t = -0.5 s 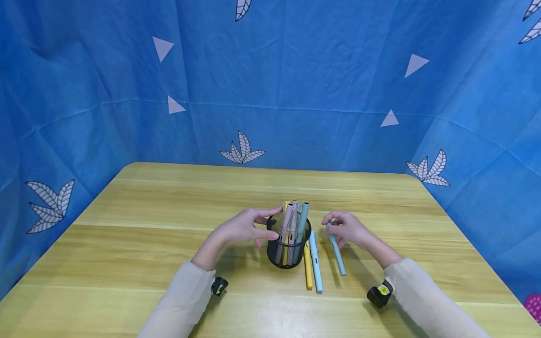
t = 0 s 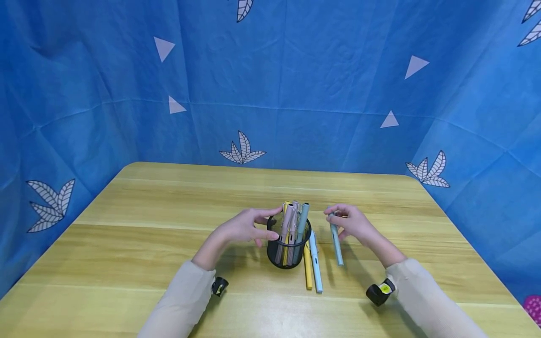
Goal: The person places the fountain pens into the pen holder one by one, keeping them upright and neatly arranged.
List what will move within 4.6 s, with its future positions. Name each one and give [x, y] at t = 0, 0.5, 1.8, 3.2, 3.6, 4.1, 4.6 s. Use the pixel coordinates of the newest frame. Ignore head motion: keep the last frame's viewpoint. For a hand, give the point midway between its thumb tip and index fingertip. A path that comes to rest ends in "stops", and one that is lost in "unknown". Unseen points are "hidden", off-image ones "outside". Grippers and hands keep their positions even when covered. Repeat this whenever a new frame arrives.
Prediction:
gray-green fountain pen: [336, 238] [336, 224] [326, 209] [310, 210] [305, 216] [301, 221] [298, 226]
right hand: [328, 216] [333, 201] [330, 193] [312, 199] [306, 205] [301, 211] [296, 215]

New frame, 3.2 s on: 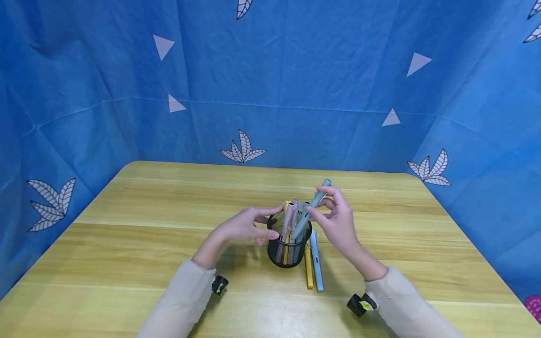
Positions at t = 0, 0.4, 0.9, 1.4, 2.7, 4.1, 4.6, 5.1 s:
gray-green fountain pen: [310, 209] [306, 215] [302, 220] [299, 225] [296, 230] stops
right hand: [313, 198] [306, 205] [301, 211] [297, 215] [300, 209] [308, 209] [312, 211] [318, 213]

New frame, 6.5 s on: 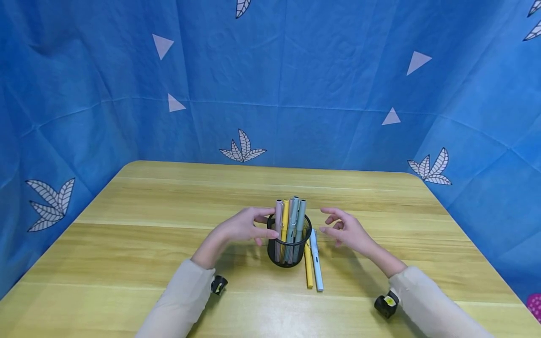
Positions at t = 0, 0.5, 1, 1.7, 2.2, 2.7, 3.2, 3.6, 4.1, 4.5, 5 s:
light blue fountain pen: [316, 260] [316, 260] [316, 260] [316, 260] [316, 261] [322, 261] [328, 258] [329, 257] [330, 251] [333, 244] [335, 237]
right hand: [322, 219] [320, 226] [316, 232] [313, 235] [312, 237] [313, 240] [317, 243] [319, 242] [321, 233] [324, 226] [327, 219]

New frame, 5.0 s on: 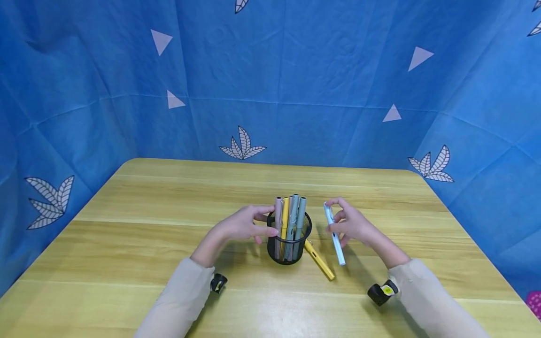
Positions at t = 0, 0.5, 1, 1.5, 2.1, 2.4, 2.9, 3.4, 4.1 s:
light blue fountain pen: [335, 234] [338, 215] [342, 205] [336, 201] [325, 205] [323, 205] [314, 208] [310, 210] [308, 212]
right hand: [327, 216] [333, 203] [338, 193] [334, 191] [325, 197] [321, 197] [315, 201] [310, 203] [307, 203]

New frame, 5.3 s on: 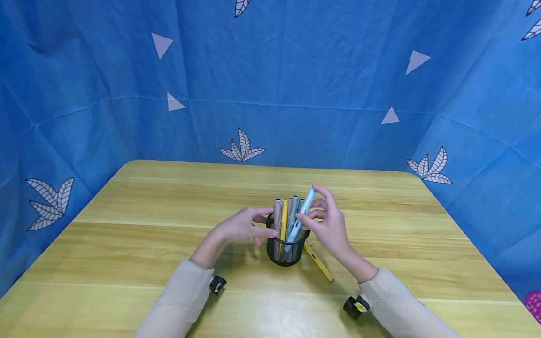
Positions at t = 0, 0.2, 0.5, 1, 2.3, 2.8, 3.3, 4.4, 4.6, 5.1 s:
right hand: [306, 199] [305, 200] [302, 206] [303, 206] [309, 206] [311, 207] [312, 211] [312, 221] stops

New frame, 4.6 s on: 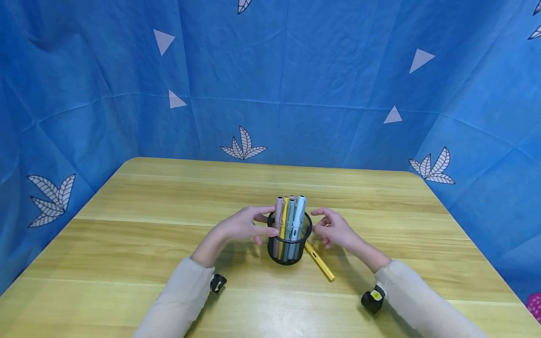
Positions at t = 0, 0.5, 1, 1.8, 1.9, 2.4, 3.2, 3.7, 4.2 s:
yellow fountain pen: [318, 259] [318, 259] [318, 259] [319, 259] [319, 258] [319, 258] [322, 251] [323, 244] [324, 235]
right hand: [314, 221] [313, 223] [310, 227] [309, 238] [310, 238] [311, 244] [314, 235] [314, 228] [317, 226]

